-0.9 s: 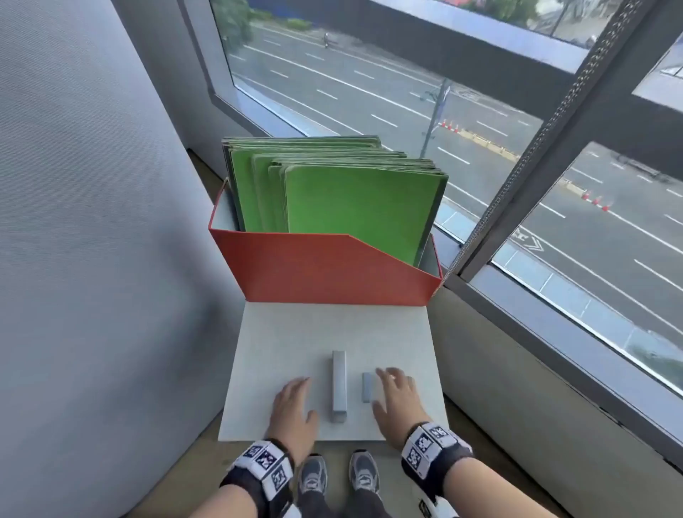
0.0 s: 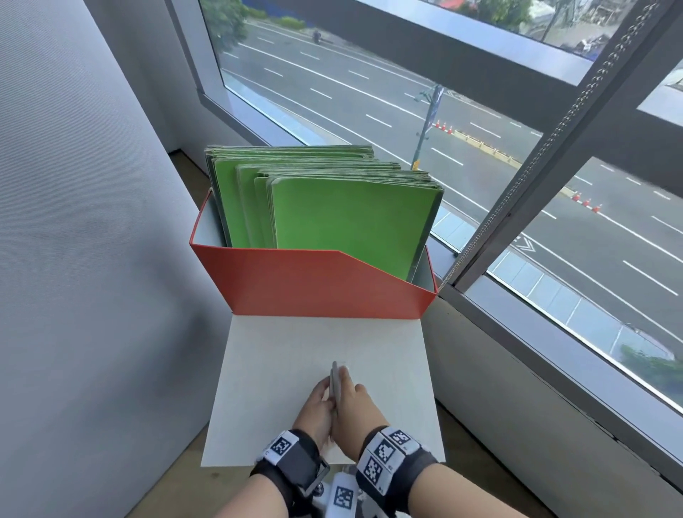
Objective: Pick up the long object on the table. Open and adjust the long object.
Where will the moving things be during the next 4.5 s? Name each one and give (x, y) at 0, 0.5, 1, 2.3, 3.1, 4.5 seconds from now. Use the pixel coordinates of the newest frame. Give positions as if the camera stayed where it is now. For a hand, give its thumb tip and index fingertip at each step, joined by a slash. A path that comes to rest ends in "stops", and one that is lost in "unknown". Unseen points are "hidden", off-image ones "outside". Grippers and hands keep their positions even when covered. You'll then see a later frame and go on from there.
light grey stapler: (335, 385) (339, 408) (340, 400) (341, 385) (339, 385) (337, 389)
small strip of staples: (358, 410) (358, 410) hidden (347, 386) hidden hidden
left hand: (338, 397)/(343, 376) (335, 409)/(344, 388) (334, 426)/(345, 405) (341, 407)/(348, 389) (344, 405)/(346, 388) (333, 412)/(343, 395)
right hand: (340, 415)/(344, 363) (353, 384)/(351, 382) (337, 336)/(346, 336) (353, 383)/(355, 382) (349, 397)/(344, 394) (351, 338)/(349, 336)

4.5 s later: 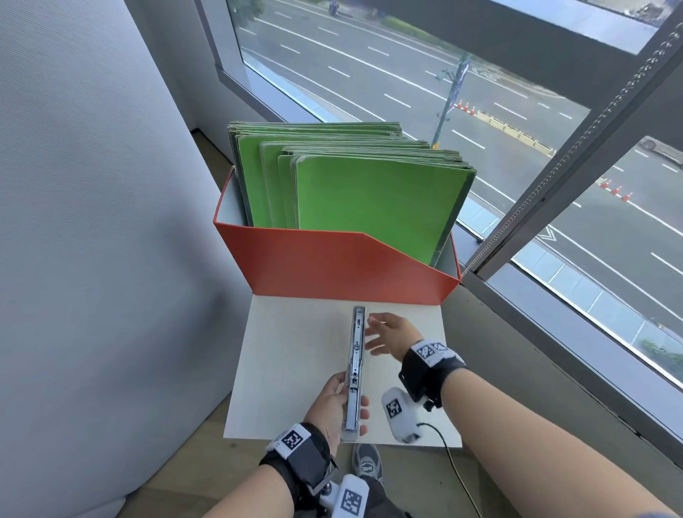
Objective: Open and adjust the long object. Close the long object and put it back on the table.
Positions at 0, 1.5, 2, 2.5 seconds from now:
light grey stapler: (355, 372) (357, 381) (349, 375) (287, 324)
left hand: (352, 394)/(362, 378) (355, 355)/(370, 370) (350, 355)/(361, 366) (286, 311)/(293, 319)
right hand: (370, 321)/(368, 320) (361, 407)/(360, 398) (350, 392)/(354, 364) (292, 344)/(289, 316)

